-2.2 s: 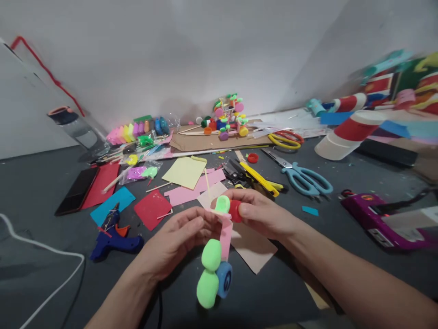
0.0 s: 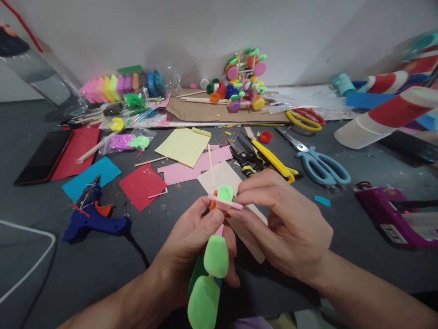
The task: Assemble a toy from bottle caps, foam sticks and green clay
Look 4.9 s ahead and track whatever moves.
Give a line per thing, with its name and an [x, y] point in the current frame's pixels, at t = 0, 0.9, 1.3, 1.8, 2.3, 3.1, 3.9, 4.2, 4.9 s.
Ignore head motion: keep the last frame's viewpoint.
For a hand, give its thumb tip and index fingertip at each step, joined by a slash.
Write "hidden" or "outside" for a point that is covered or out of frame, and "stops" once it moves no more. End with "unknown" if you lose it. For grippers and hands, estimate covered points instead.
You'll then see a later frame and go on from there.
toy bike of bottle caps, pink foam and green clay: [215, 249] [216, 250] [217, 250] [219, 252] [217, 253] [223, 255] [229, 246] stops
left hand: [224, 203]/[232, 210] [221, 203]/[227, 210] [220, 205]/[225, 209] [226, 203]/[226, 208] [225, 206]/[226, 206] [229, 212]/[224, 198] [227, 213]/[238, 197] [228, 212]/[235, 197] [231, 214]/[234, 200]
right hand: [230, 206]/[231, 206] [234, 206]/[230, 208] [229, 212]/[230, 210] [232, 209]/[228, 207] [235, 211]/[233, 208] [235, 227]/[235, 217] [235, 238]/[236, 246] [233, 238]/[237, 247] [233, 240]/[239, 257]

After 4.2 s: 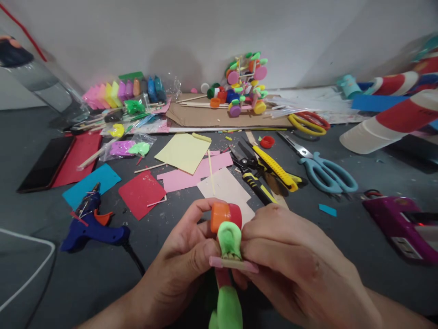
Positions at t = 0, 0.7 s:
right hand: [230, 259]/[235, 267] [231, 260]/[237, 278]

